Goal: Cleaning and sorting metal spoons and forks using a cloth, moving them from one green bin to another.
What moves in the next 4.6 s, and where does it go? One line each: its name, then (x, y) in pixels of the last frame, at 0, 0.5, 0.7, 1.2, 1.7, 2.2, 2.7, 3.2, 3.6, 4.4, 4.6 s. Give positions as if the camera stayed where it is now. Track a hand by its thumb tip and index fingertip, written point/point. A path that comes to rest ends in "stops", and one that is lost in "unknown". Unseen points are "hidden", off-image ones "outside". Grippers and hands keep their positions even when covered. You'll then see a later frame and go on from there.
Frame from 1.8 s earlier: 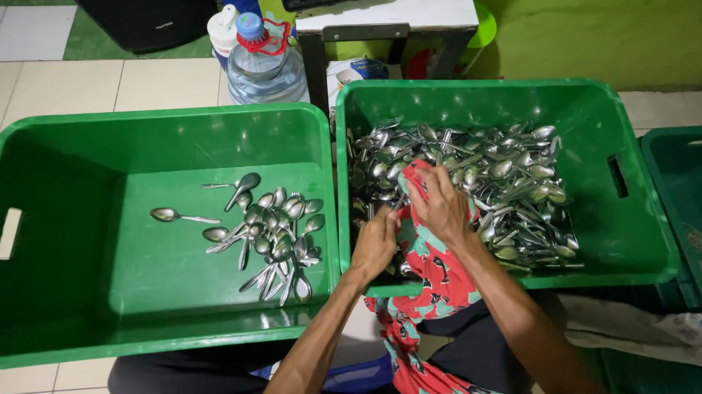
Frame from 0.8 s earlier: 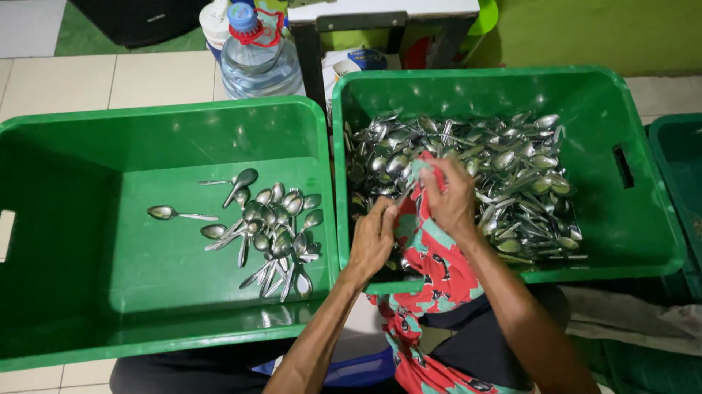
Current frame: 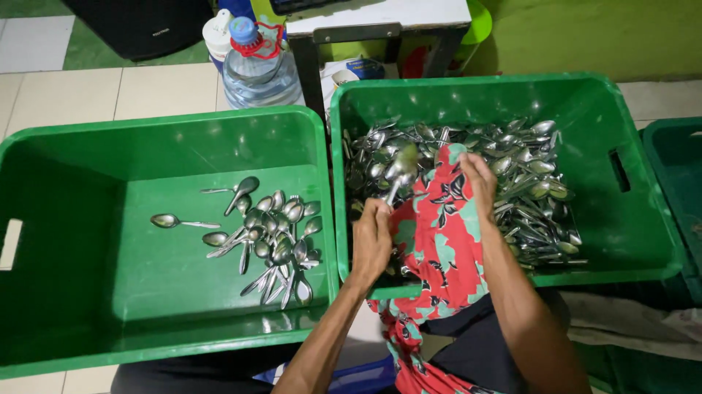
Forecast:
red floral cloth: (441, 252) (430, 258) (431, 267) (424, 252) (430, 246) (427, 250) (410, 257) (409, 260) (420, 249) (427, 269) (428, 250)
metal spoon: (399, 178) (410, 163) (420, 165) (421, 163) (443, 149) (431, 155) (375, 169) (372, 161) (376, 156) (394, 189) (394, 181)
left hand: (385, 210)/(394, 213) (398, 197)/(405, 202) (411, 205)/(413, 216) (415, 205)/(402, 212) (428, 212)/(422, 214) (421, 203)/(406, 177) (351, 118)/(366, 143) (354, 124)/(373, 126) (366, 154)/(389, 164) (388, 200)/(394, 185) (388, 197)/(380, 171)
right hand: (458, 163)/(455, 158) (432, 174)/(427, 169) (422, 169)/(425, 169) (433, 170)/(433, 170) (447, 166)/(438, 175) (434, 167)/(427, 168) (388, 196)/(383, 199) (393, 198)/(388, 200) (432, 183)/(421, 181) (406, 173)/(410, 171) (434, 161)/(433, 158)

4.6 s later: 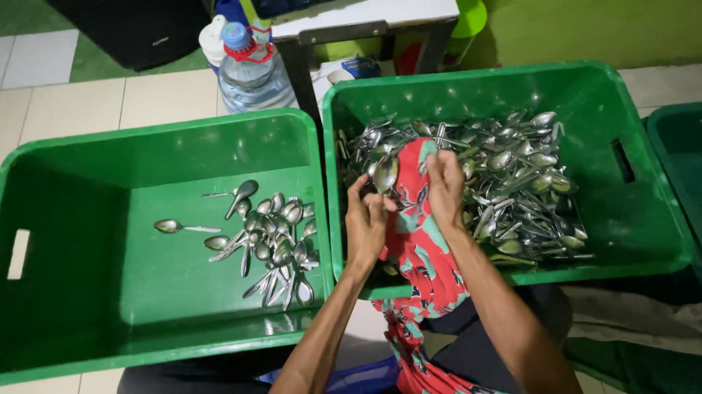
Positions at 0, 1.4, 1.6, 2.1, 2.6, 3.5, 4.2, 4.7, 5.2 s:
red floral cloth: (421, 252) (408, 265) (411, 269) (413, 262) (419, 259) (412, 264) (426, 279) (420, 291) (412, 292)
metal spoon: (383, 184) (350, 169) (345, 152) (385, 182) (381, 182) (353, 203) (309, 170) hidden hidden
left hand: (377, 200)/(369, 174) (330, 124)/(346, 137) (353, 153)/(369, 152) (377, 199)/(392, 210) (373, 205)/(382, 194) (338, 143)/(356, 154) (322, 164)/(302, 153) (428, 168)/(422, 163) (423, 156)/(417, 160)
right hand: (423, 162)/(422, 159) (372, 210)/(369, 210) (379, 203)/(369, 195) (405, 172)/(407, 163) (413, 164)/(405, 164) (389, 198)/(387, 208) (365, 218)/(364, 209) (357, 218)/(358, 222) (355, 236)/(363, 244)

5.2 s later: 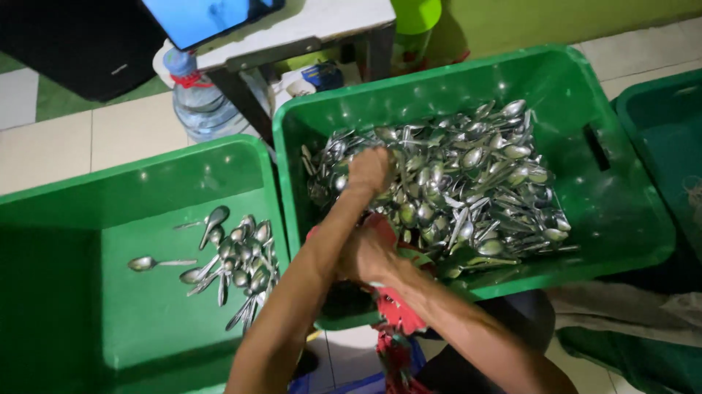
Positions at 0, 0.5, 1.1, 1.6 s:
red floral cloth: (395, 301) (391, 288) (383, 264) (386, 278)
metal spoon: (393, 164) (366, 181) (349, 192) (348, 222)
left hand: (391, 163)/(386, 166) (346, 211)/(351, 212) (338, 219)/(341, 220) (352, 229)/(349, 240)
right hand: (333, 250)/(342, 257) (355, 206)/(346, 198) (389, 178)/(379, 174) (362, 195)/(364, 185)

